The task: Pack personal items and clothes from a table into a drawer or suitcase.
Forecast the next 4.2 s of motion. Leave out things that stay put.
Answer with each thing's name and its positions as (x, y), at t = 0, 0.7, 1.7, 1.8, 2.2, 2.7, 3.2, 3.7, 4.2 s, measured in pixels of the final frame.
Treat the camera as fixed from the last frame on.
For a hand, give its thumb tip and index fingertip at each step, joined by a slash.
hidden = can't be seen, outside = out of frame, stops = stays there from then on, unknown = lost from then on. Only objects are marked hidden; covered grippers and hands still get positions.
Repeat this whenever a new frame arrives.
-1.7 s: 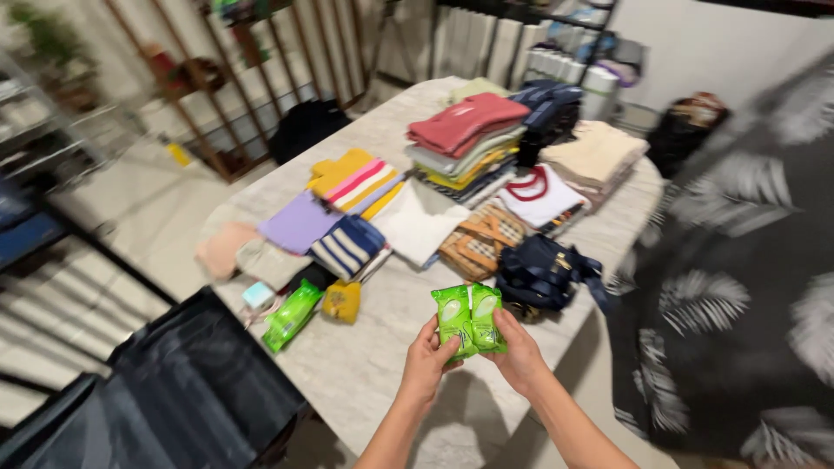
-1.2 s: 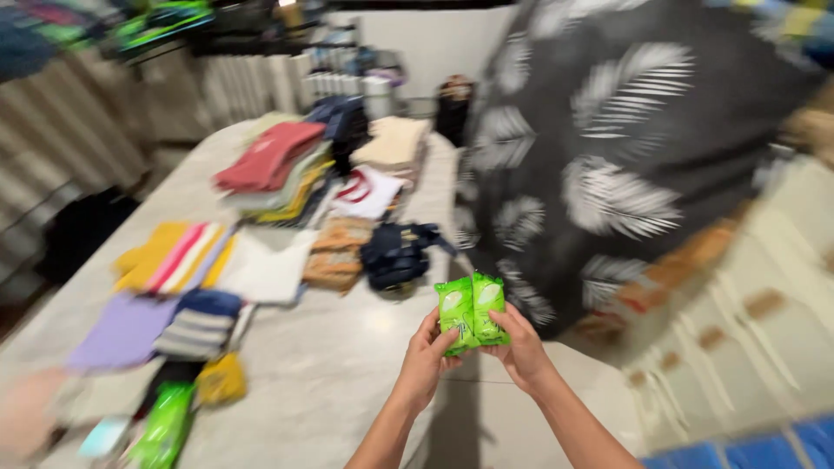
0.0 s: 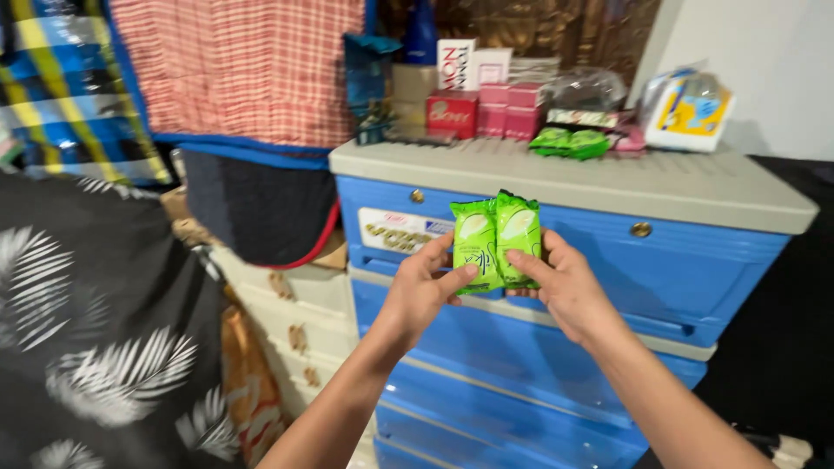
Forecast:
green wipes packet: (474, 245) (488, 144) (486, 130) (485, 136) (482, 132) (486, 127) (472, 136) (472, 136) hidden
green wipes packet: (519, 241) (605, 125) (508, 127) (513, 138) (500, 137) (500, 133) (506, 139) (506, 139) hidden
left hand: (474, 268)/(468, 232) (486, 148)/(485, 121) (481, 142)/(487, 121) (483, 141)/(481, 120) (469, 140)/(478, 127) (482, 145)/(488, 134) (425, 130)/(430, 115) (387, 213)/(388, 195) outside/(260, 466)
right hand: (513, 252)/(509, 235) (606, 119)/(635, 97) (510, 133)/(510, 114) (514, 144)/(518, 127) (505, 146)/(510, 131) (510, 138)/(518, 121) (542, 94)/(540, 85) (403, 208)/(400, 198) (280, 453)/(268, 441)

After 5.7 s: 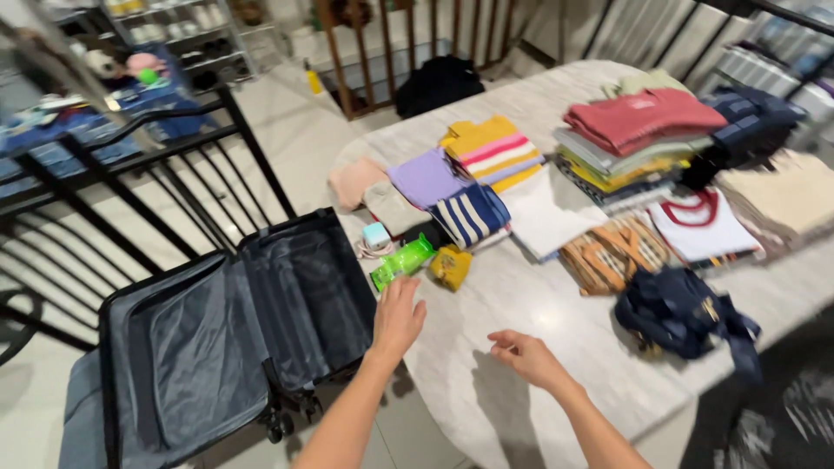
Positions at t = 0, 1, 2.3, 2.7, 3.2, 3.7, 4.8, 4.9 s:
green wipes packet: (413, 254) (477, 297) (512, 302) (584, 295) (643, 346) (702, 457) hidden hidden
green wipes packet: (387, 274) (387, 274) (434, 309) (514, 304) (572, 324) (621, 423) hidden hidden
left hand: (424, 305)/(419, 283) (457, 297)/(460, 297) (458, 318)/(434, 306) (530, 319)/(523, 300) (589, 317)/(578, 307) (646, 386)/(653, 411) unknown
right hand: (495, 352)/(491, 339) (479, 292)/(466, 303) (515, 297)/(505, 305) (582, 295)/(570, 294) (636, 344)/(622, 327) (697, 447)/(686, 433) unknown

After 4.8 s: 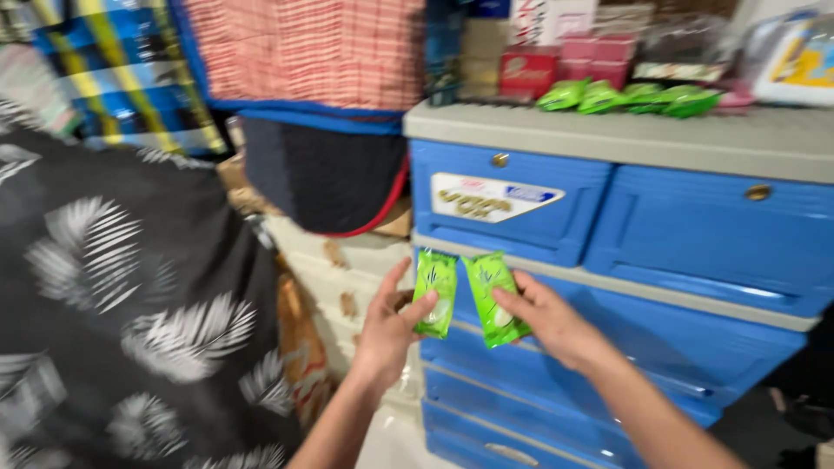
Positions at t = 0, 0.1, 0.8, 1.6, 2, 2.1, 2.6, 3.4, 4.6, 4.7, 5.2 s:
green wipes packet: (495, 298) (545, 255) (635, 54) (605, 70) (605, 72) (605, 72) (605, 72) (605, 72) hidden hidden hidden
green wipes packet: (435, 293) (474, 238) (576, 63) (573, 72) (579, 76) (577, 79) (577, 74) (583, 74) hidden hidden hidden
green wipes packet: (691, 102) (691, 102) (691, 102) (691, 102) (675, 93) (668, 89) (637, 70) (646, 72) hidden hidden hidden
left hand: (431, 294)/(413, 263) (467, 239)/(453, 213) (584, 79)/(584, 45) (580, 65)/(564, 60) (591, 75)/(580, 56) (588, 84)/(579, 62) (582, 89)/(577, 57) (577, 87)/(582, 57) (404, 233)/(399, 220) (355, 293)/(349, 278) outside
right hand: (496, 295)/(486, 288) (546, 261)/(533, 246) (626, 72)/(631, 43) (629, 82)/(630, 66) (662, 119)/(668, 93) (675, 103)/(683, 90) (619, 89)/(635, 61) (647, 106)/(663, 43) (405, 214)/(391, 197) (355, 273)/(338, 257) outside

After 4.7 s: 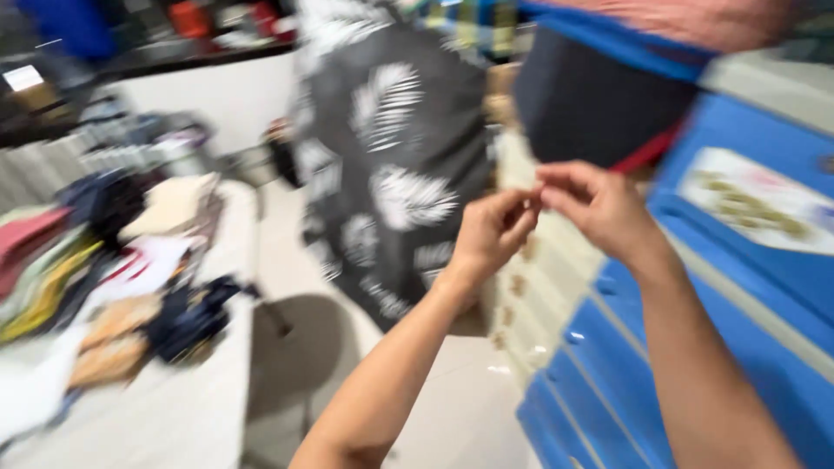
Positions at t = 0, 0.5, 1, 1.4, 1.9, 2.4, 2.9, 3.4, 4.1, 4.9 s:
navy crossbody bag: (190, 322) (190, 322) (190, 322) (190, 322) (183, 332) (166, 349) (52, 423) outside outside outside
left hand: (536, 210)/(540, 195) (278, 353)/(278, 347) outside/(175, 463) (161, 453)/(161, 448) (163, 377)/(152, 388) (143, 363)/(136, 363) (26, 453)/outside outside outside outside
right hand: (548, 194)/(542, 173) (310, 315)/(301, 304) (199, 392)/(195, 387) (181, 343)/(175, 340) (199, 321)/(199, 304) (199, 318)/(203, 322) (154, 372)/(141, 371) (175, 325)/(163, 323) (74, 347)/(51, 313) (151, 398)/(149, 396)

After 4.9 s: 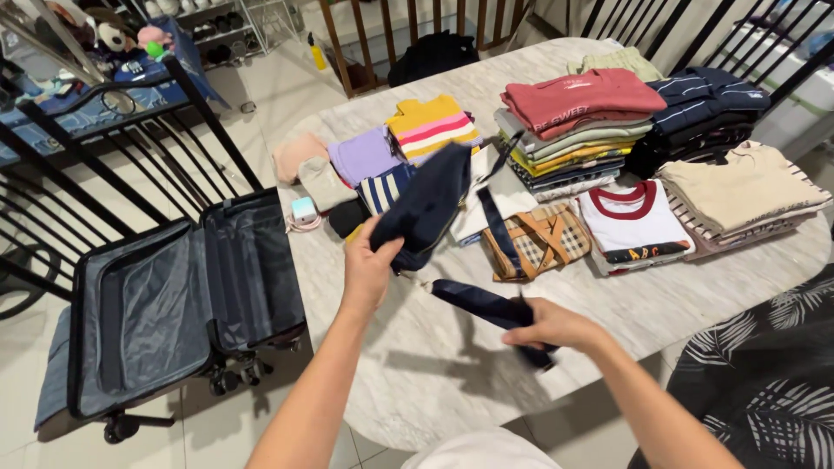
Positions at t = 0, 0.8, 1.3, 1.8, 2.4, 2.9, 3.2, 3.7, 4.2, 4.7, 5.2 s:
navy crossbody bag: (425, 206) (474, 306) (447, 236) (505, 278) (565, 277) (629, 339) (653, 379) outside hidden hidden hidden
left hand: (401, 240)/(398, 216) (413, 291)/(430, 263) (416, 256)/(414, 230) (494, 356)/(514, 333) (502, 263)/(520, 269) (615, 313)/(630, 312) (642, 361)/(651, 343) outside unknown
right hand: (504, 341)/(506, 326) (511, 259)/(497, 259) (503, 313)/(496, 296) (521, 274)/(510, 271) (588, 286)/(588, 266) (663, 368)/(663, 345) (798, 443)/(807, 422) outside unknown

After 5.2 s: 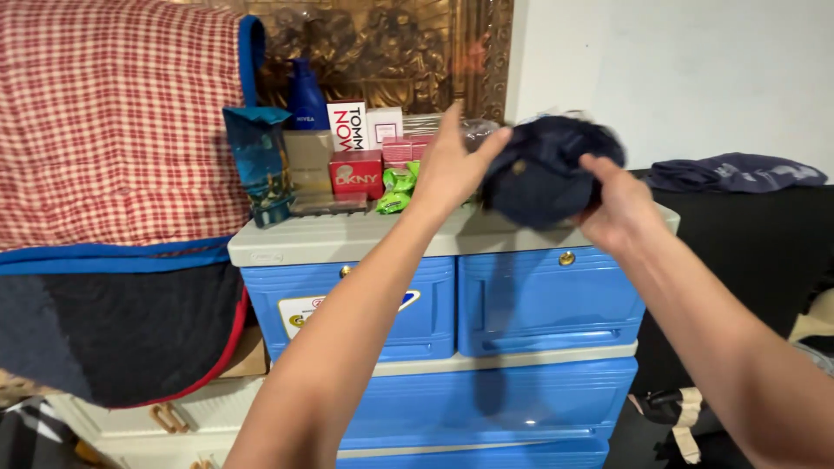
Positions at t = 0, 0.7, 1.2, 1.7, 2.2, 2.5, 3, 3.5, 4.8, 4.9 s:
navy crossbody bag: (550, 171) (542, 188) (540, 187) (548, 186) (547, 184) (606, 183) (624, 182) (625, 185) (596, 185) (599, 185)
small pink pouch: (515, 177) (515, 177) (515, 177) (515, 177) (515, 177) (515, 177) (513, 162) (512, 149) (519, 159) (519, 159)
left hand: (506, 130)/(464, 113) (528, 223)/(509, 186) (521, 220)/(508, 193) (547, 220)/(539, 197) (549, 220)/(552, 201) (487, 190)/(492, 175) (525, 174)/(525, 176) (529, 181)/(517, 178) (599, 206)/(570, 169) (598, 202)/(571, 159)
right hand: (582, 155)/(571, 153) (600, 180)/(620, 137) (559, 205)/(549, 187) (573, 210)/(564, 186) (577, 218)/(553, 185) (649, 178)/(635, 165) (694, 182)/(661, 163) (675, 200)/(658, 172) (643, 190)/(627, 175) (650, 185)/(628, 173)

